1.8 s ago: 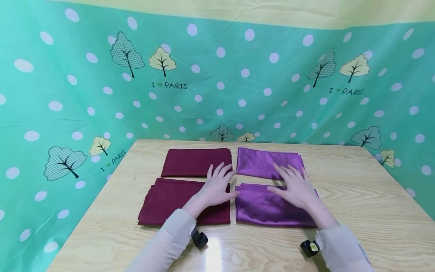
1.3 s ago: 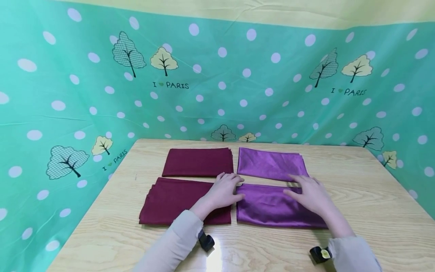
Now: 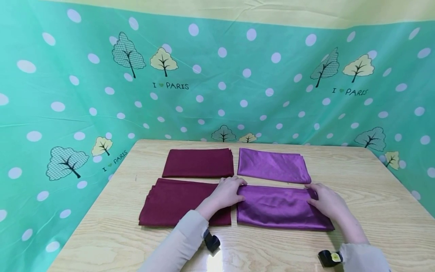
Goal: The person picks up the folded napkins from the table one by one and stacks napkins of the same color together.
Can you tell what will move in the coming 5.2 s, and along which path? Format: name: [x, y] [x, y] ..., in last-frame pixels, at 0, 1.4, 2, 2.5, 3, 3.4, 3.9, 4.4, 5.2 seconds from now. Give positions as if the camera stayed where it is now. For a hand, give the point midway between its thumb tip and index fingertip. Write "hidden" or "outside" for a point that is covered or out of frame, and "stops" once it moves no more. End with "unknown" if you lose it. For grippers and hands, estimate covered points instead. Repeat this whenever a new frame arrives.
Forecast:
folded purple satin napkin: [281, 208] [282, 208] [281, 209] [281, 209] [282, 209] [281, 208] [281, 203] [280, 199] [279, 194]
left hand: [244, 193] [245, 193] [246, 192] [246, 192] [246, 194] [246, 192] [246, 188] [246, 183] [245, 180]
right hand: [306, 195] [307, 197] [308, 196] [309, 195] [310, 194] [311, 193] [312, 187] [313, 182] [313, 178]

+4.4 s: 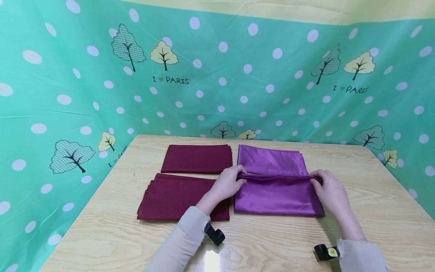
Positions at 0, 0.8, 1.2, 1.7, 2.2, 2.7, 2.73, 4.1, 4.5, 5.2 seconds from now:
folded purple satin napkin: [279, 195] [277, 191] [276, 188] [276, 185] [275, 180] [274, 173] [274, 173] [277, 157] stops
left hand: [245, 179] [244, 176] [243, 174] [242, 171] [243, 166] [243, 159] [243, 159] [246, 140] stops
right hand: [312, 179] [312, 175] [312, 174] [312, 173] [311, 166] [309, 159] [309, 159] [314, 140] stops

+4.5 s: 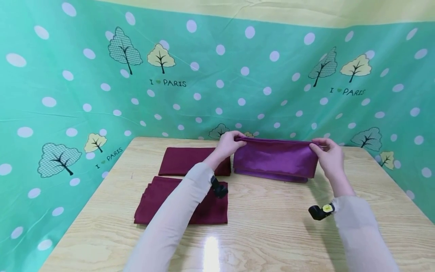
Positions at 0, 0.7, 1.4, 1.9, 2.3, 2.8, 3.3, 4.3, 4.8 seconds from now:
left hand: [245, 140] [243, 141] [243, 141] [243, 142] [244, 143] [243, 144] [242, 147] [237, 148] [236, 148]
right hand: [312, 142] [309, 142] [307, 145] [306, 145] [304, 146] [304, 148] [303, 153] [303, 157] [305, 157]

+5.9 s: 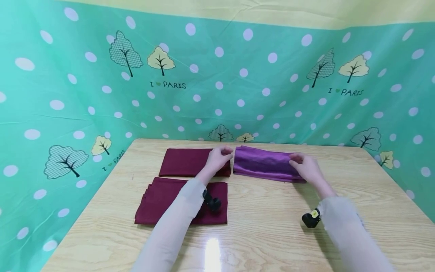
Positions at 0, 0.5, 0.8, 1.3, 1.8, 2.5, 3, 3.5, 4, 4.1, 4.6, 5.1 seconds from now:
left hand: [231, 154] [231, 158] [229, 161] [224, 167] [217, 170] [209, 176] [200, 179] [184, 181] [172, 183] [171, 183] [162, 185] [159, 188]
right hand: [290, 159] [273, 162] [266, 164] [254, 169] [240, 176] [226, 182] [220, 186] stops

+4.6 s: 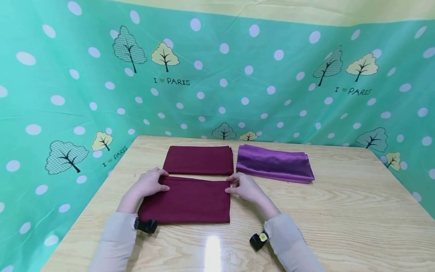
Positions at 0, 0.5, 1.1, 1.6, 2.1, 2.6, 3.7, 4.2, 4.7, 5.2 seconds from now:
folded maroon napkin: [186, 199] [186, 200] [186, 200] [186, 200] [187, 200] [189, 198] [194, 187] [196, 176] [195, 163] [195, 158]
left hand: [165, 183] [162, 186] [162, 189] [162, 188] [161, 186] [162, 185] [165, 172] [165, 163] [163, 150] [164, 141]
right hand: [224, 187] [222, 187] [222, 189] [222, 187] [223, 187] [225, 184] [229, 168] [229, 158] [228, 147] [227, 141]

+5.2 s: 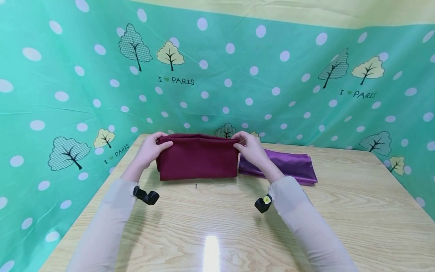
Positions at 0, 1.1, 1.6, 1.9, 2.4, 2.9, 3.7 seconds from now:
left hand: [167, 140] [172, 134] [174, 133] [174, 133] [175, 135] [177, 137] [173, 149]
right hand: [230, 142] [231, 139] [231, 139] [231, 140] [230, 143] [230, 147] [229, 152]

